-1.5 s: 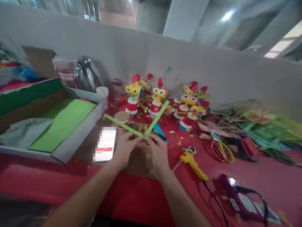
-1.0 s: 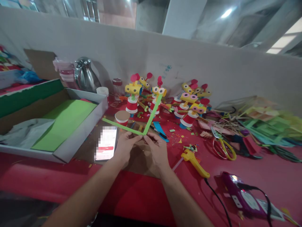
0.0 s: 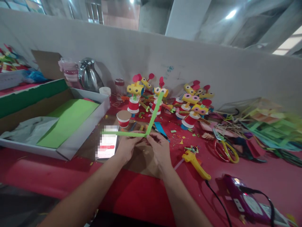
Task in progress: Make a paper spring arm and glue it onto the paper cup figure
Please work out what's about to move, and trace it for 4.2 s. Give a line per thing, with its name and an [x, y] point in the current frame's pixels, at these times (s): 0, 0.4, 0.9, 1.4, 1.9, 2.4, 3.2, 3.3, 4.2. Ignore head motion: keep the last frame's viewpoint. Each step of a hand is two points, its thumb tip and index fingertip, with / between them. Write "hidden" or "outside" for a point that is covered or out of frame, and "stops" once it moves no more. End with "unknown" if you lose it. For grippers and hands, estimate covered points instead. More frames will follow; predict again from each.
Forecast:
left hand: [146, 134]/[144, 131] [147, 134]/[146, 131] [146, 133]/[144, 131] [146, 133]/[143, 134] [148, 136]/[147, 136] [147, 134]/[144, 138] [148, 136]/[146, 141] [148, 135]/[146, 141] [146, 133]/[144, 137]
right hand: [148, 134]/[149, 133] [147, 135]/[147, 133] [148, 134]/[147, 133] [147, 134]/[146, 135] [147, 134]/[146, 136] [145, 136]/[144, 138] [149, 135]/[147, 137] [149, 134]/[147, 137] [146, 136]/[146, 133]

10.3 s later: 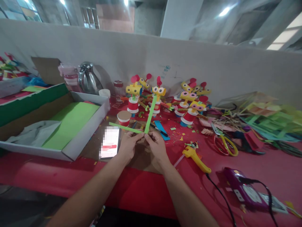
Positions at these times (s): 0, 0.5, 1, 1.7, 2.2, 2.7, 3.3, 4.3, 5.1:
right hand: [146, 133]/[147, 136] [146, 133]/[146, 132] [149, 132]/[151, 130] [146, 133]/[148, 131] [147, 132]/[148, 130] [144, 135]/[144, 132] [147, 134]/[148, 134] [147, 133]/[147, 133] [149, 132]/[149, 131]

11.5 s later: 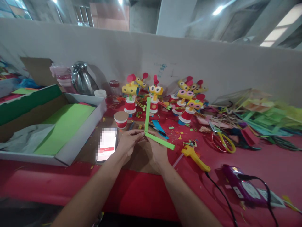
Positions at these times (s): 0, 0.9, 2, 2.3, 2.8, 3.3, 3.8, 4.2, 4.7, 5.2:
right hand: [148, 132]/[147, 129] [147, 133]/[147, 131] [144, 134]/[145, 136] [146, 133]/[146, 138] [147, 132]/[147, 137] [147, 132]/[147, 130] [150, 131]/[150, 130] [150, 131]/[151, 130] [149, 131]/[150, 131] [148, 132]/[150, 132]

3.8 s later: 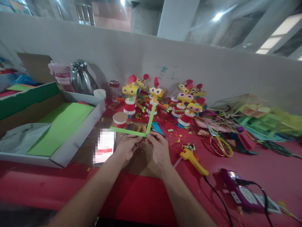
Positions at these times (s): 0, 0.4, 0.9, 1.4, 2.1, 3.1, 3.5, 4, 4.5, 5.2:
right hand: [149, 133]/[150, 132] [149, 133]/[151, 132] [148, 133]/[150, 133] [148, 134]/[150, 134] [144, 135]/[145, 130] [145, 135]/[146, 133] [147, 133]/[146, 134] [148, 134]/[147, 139] [148, 134]/[147, 140] [142, 137]/[144, 132]

